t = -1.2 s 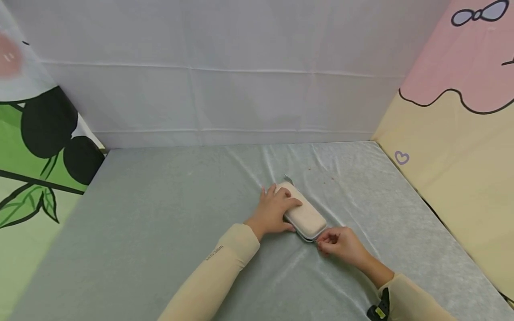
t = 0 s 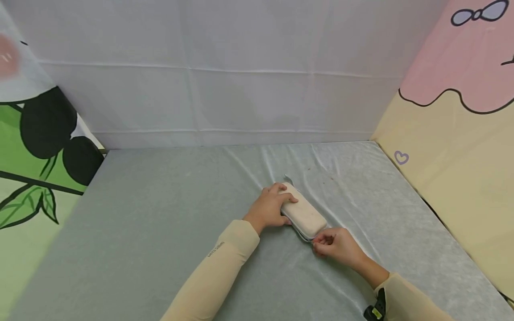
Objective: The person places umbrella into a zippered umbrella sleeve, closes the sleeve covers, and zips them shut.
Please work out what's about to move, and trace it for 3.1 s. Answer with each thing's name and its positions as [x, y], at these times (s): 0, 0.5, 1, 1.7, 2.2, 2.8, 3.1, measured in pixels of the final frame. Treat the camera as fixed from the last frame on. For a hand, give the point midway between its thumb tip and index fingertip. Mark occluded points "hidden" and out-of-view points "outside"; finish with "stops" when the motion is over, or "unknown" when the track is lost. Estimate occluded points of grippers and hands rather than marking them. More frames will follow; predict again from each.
right hand: [305, 245] [312, 242] [312, 242] [316, 241] [312, 241] [307, 241] [306, 240]

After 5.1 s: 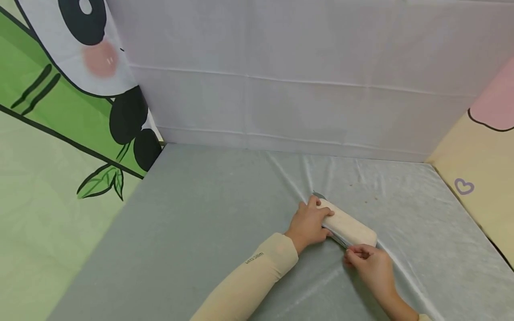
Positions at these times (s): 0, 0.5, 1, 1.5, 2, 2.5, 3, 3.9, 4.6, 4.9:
right hand: [339, 250] [337, 248] [335, 248] [334, 246] [330, 244] [329, 244] [329, 244] [327, 243] stops

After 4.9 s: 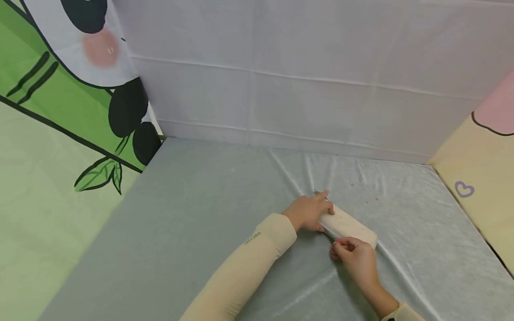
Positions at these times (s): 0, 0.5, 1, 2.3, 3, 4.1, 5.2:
right hand: [326, 243] [327, 242] [332, 243] [325, 243] [323, 242] [318, 241] [314, 239]

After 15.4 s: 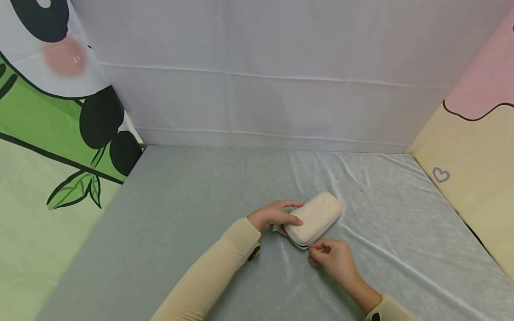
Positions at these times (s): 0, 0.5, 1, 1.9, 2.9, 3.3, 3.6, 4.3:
left hand: [296, 213] [295, 213] [296, 214] [296, 214] [302, 221] [301, 220] [301, 223] [305, 221]

